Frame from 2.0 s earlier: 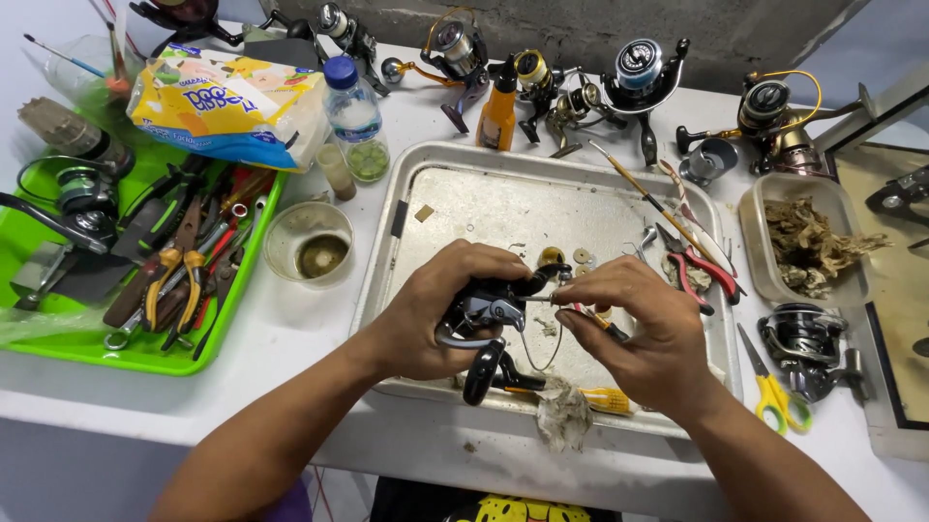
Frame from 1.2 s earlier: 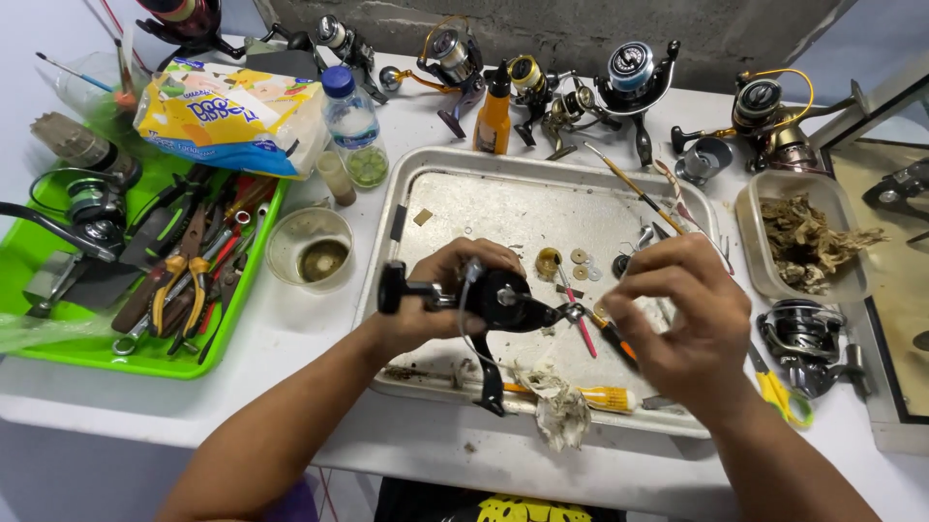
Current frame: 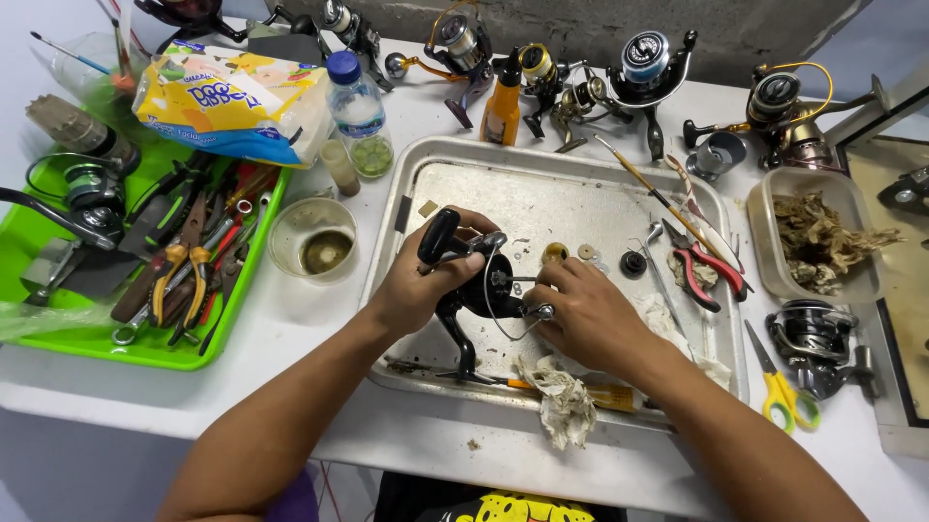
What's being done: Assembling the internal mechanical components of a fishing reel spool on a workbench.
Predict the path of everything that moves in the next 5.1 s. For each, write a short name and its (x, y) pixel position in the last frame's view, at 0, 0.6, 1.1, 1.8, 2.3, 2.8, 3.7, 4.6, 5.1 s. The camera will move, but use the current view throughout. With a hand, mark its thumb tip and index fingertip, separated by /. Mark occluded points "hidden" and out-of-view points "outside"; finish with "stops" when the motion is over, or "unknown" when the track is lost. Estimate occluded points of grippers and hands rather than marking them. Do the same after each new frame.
black spinning fishing reel: (483, 287) (503, 305) (496, 308) (490, 309) (488, 310) (491, 316) (490, 341) (470, 303) (478, 310)
pink-handled brush: (586, 308) (586, 308) (586, 308) (586, 308) (586, 308) (586, 308) hidden (577, 289) (614, 263)
small cream toothed gear: hidden (601, 274) (574, 278) (557, 314) (549, 318) (557, 313) hidden (480, 302) (490, 313)
left hand: (479, 256)/(492, 227) (507, 283)/(511, 249) (503, 286)/(508, 261) (502, 266)/(520, 267) (498, 273)/(514, 266) (499, 268)/(520, 269) (520, 291)/(536, 293) (458, 268)/(496, 251) (469, 278)/(506, 266)
right hand: (537, 323)/(535, 306) (615, 279)/(597, 262) (581, 293)/(573, 267) (555, 326)/(546, 305) (543, 327)/(540, 310) (553, 324)/(555, 304) (534, 342)/(522, 335) (578, 301)/(590, 299) (608, 253)/(600, 234)

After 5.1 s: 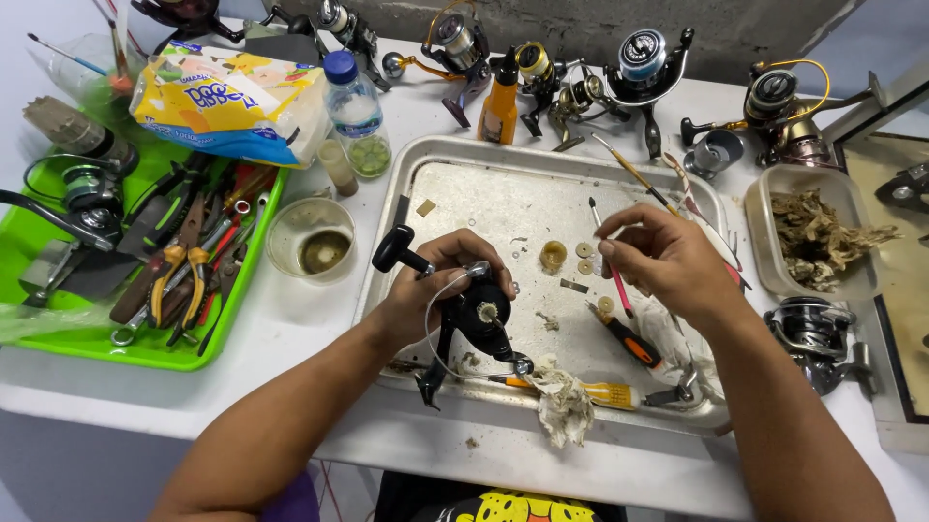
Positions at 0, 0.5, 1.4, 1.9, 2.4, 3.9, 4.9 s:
black spinning fishing reel: (476, 309) (475, 307) (477, 311) (490, 320) (490, 318) (499, 326) (481, 303)
pink-handled brush: (611, 261) (595, 237) (619, 236) (601, 303) (587, 331) (581, 357) (662, 273)
small cream toothed gear: (488, 312) (486, 308) (490, 313) (506, 323) (505, 319) (516, 329) (497, 303)
left hand: (467, 277)/(504, 265) (465, 273)/(502, 261) (472, 280)/(509, 267) (493, 287)/(513, 279) (492, 284)/(510, 277) (512, 296)/(525, 285) (487, 262)/(513, 261)
right hand: (606, 252)/(598, 232) (582, 247)/(572, 237) (608, 241)/(593, 234) (583, 315)/(565, 304) (555, 335)/(551, 321) (553, 352)/(539, 356) (642, 268)/(620, 270)

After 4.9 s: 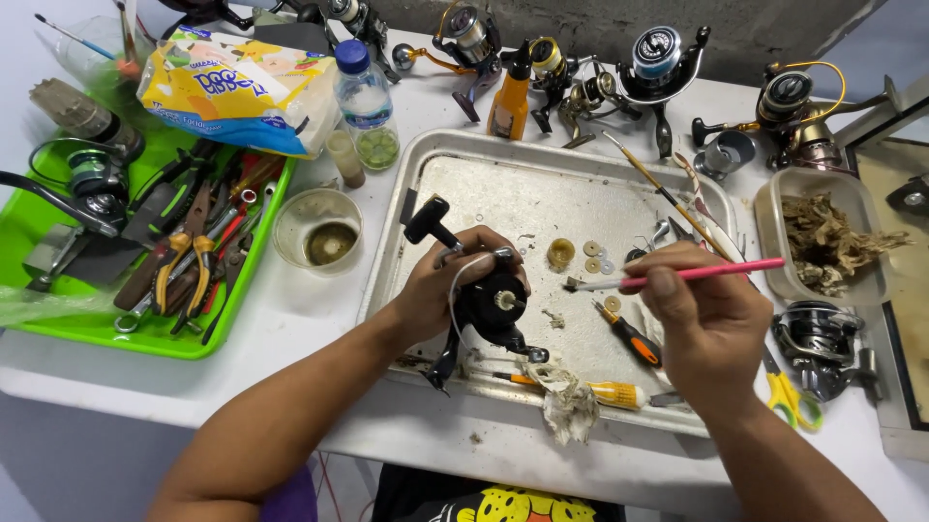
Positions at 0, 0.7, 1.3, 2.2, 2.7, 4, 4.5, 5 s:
black spinning fishing reel: (489, 300) (468, 275) (464, 277) (492, 297) (495, 295) (499, 324) (495, 339) (496, 340)
pink-handled brush: (675, 274) (560, 263) (537, 258) (578, 273) (602, 269) (592, 304) (585, 326) (587, 336)
small cream toothed gear: (505, 300) (478, 272) (475, 276) (510, 299) (515, 294) (518, 325) (514, 343) (513, 344)
small dark ring: hidden (522, 287) (528, 295) (539, 312) (549, 301) (538, 329) (530, 353) (530, 358)
left hand: (496, 258)/(522, 258) (458, 227)/(492, 228) (455, 232)/(489, 227) (503, 266)/(514, 248) (501, 262)/(509, 242) (521, 283)/(529, 291) (522, 298)/(535, 301) (516, 299)/(530, 296)
right hand: (654, 268)/(631, 270) (547, 292)/(541, 278) (535, 294)/(527, 285) (542, 316)/(542, 304) (548, 307)/(546, 296) (533, 342)/(548, 319) (528, 361)/(542, 342) (527, 369)/(540, 347)

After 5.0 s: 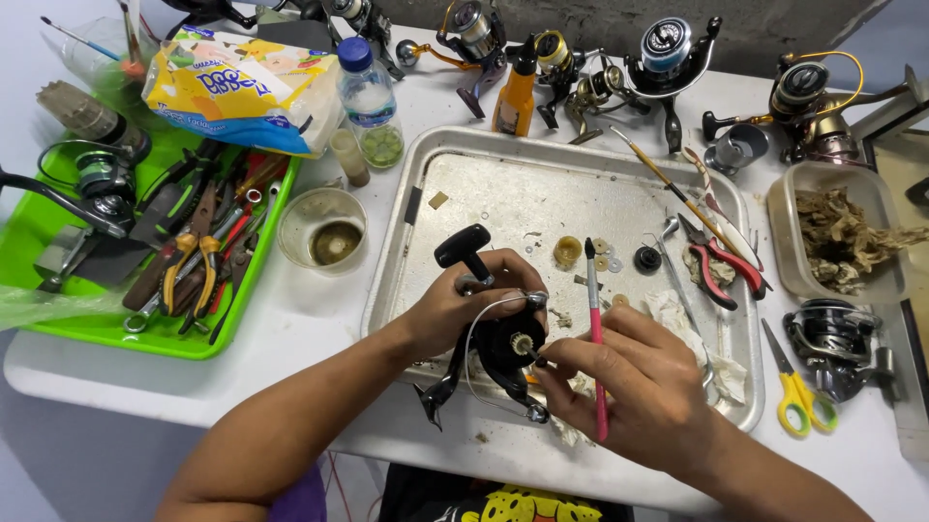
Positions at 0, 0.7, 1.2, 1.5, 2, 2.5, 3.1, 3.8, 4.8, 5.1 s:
black spinning fishing reel: (504, 339) (501, 351) (495, 339) (493, 346) (497, 346) (498, 348) (501, 345) (502, 321) (506, 331) (499, 316)
pink-handled brush: (597, 336) (586, 356) (625, 338) (603, 336) (574, 355) (570, 349) (567, 342) (584, 317) (568, 319) (622, 321)
small cream toothed gear: (521, 344) (518, 358) (511, 341) (506, 350) (511, 351) (515, 354) (519, 349) (520, 324) (528, 334) (517, 320)
small dark ring: (539, 358) (530, 370) (563, 356) (548, 355) (521, 364) (524, 360) (526, 352) (539, 332) hidden hidden
left hand: (523, 298)/(538, 295) (533, 315)/(544, 315) (519, 299)/(531, 298) (521, 309)/(535, 306) (527, 312)/(538, 310) (531, 310)/(542, 310) (538, 310)/(542, 309) (530, 281)/(533, 286) (541, 294)/(543, 298) (524, 276)/(527, 281)
right hand: (535, 369)/(549, 348) (538, 383)/(539, 359) (563, 359)/(573, 345) (550, 362)/(552, 341) (534, 382)/(534, 363) (531, 375)/(533, 365) (534, 368)/(537, 359) (545, 342)/(550, 332) (541, 340)/(544, 335) (595, 341)/(568, 314)

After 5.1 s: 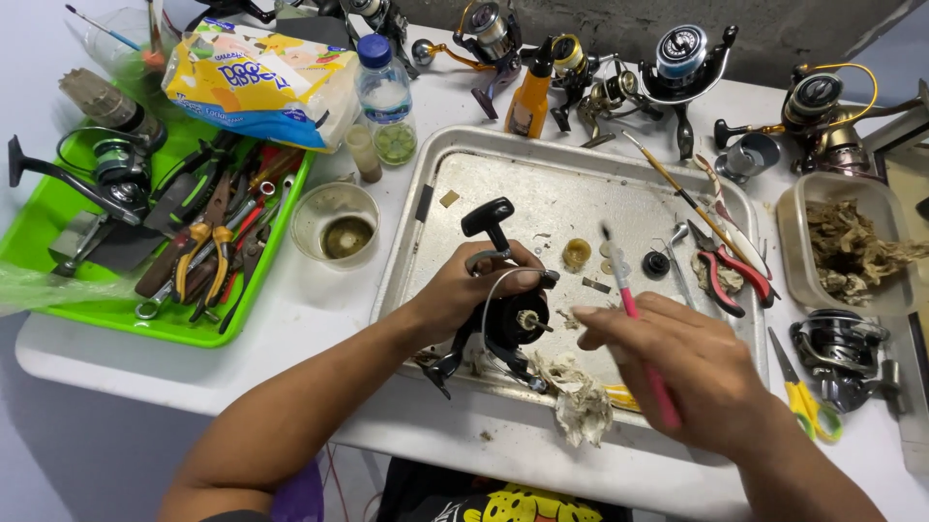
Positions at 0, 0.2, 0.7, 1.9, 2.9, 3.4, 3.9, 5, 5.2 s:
black spinning fishing reel: (509, 315) (505, 311) (505, 311) (515, 293) (508, 317) (467, 260) (469, 266) (505, 351) (500, 341)
pink-handled brush: (636, 322) (656, 343) (612, 360) (592, 349) (638, 332) (664, 221) (558, 239) (642, 218) (650, 217)
small cream toothed gear: (527, 319) (519, 314) (521, 313) (538, 289) (526, 319) (474, 255) (480, 261) (521, 358) (512, 345)
small dark ring: hidden hidden hidden hidden hidden (534, 283) (534, 283) (581, 263) (577, 261)
left hand: (535, 276)/(538, 281) (524, 272)/(535, 270) (525, 269)/(533, 271) (527, 251)/(523, 258) (534, 276)/(550, 273) (463, 208)/(493, 214) (470, 214)/(500, 204) (536, 299)/(578, 256) (519, 289)/(579, 260)
right hand: (607, 341)/(582, 314) (652, 362)/(596, 320) (597, 362)/(579, 362) (578, 351)/(578, 341) (626, 335)/(612, 337) (635, 246)/(612, 217) (556, 285)/(542, 272) (585, 271)/(587, 265) (582, 260)/(587, 258)

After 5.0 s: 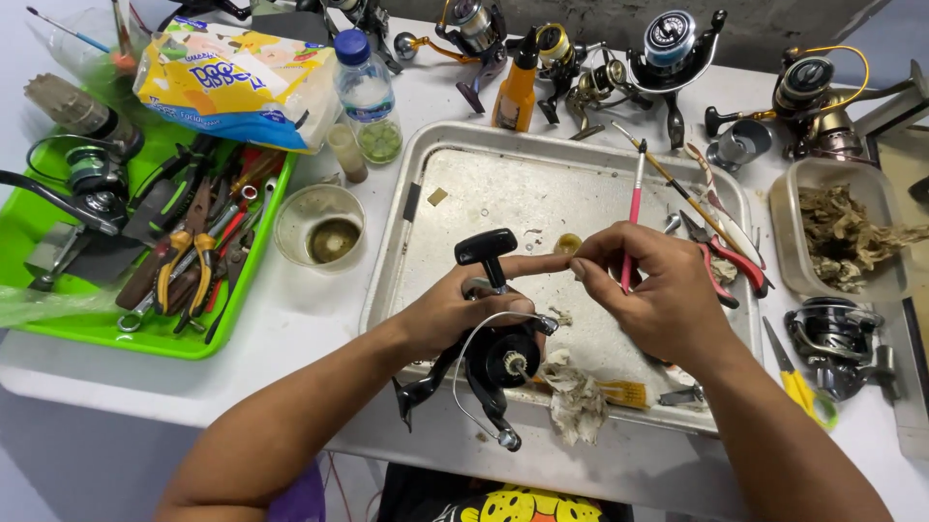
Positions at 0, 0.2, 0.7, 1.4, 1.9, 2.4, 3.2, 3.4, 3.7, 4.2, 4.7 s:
black spinning fishing reel: (498, 355) (492, 346) (478, 344) (480, 336) (488, 319) (494, 319) (496, 321) (497, 325) stops
pink-handled brush: (634, 215) (642, 214) (660, 227) (668, 248) (663, 278) (642, 294) (616, 303) (607, 301) (601, 303) stops
small cream toothed gear: (514, 362) (504, 350) (481, 349) (484, 341) (502, 322) (510, 322) (512, 326) (513, 329) (516, 337) stops
small dark ring: (573, 262) (569, 260) (570, 260) (571, 287) (561, 314) (545, 334) (527, 336) (525, 338) (525, 347) (525, 345) (526, 337)
left hand: (527, 302)/(570, 256) (509, 293)/(570, 260) (490, 293)/(570, 257) (493, 288)/(569, 246) (508, 270)/(549, 225) (514, 269)/(546, 222) (514, 266)/(544, 221) (518, 275)/(547, 223) (525, 285)/(554, 230) (533, 289)/(558, 238) (531, 284)/(547, 236)
right hand: (577, 270)/(580, 263) (574, 259)/(579, 257) (576, 264)/(575, 251) (576, 285)/(577, 274) (555, 318)/(573, 309) (537, 341)/(557, 327) (531, 346)/(539, 332) (531, 352)/(534, 335) (530, 359)/(534, 346) (529, 360)/(538, 348) (537, 345)/(540, 341)

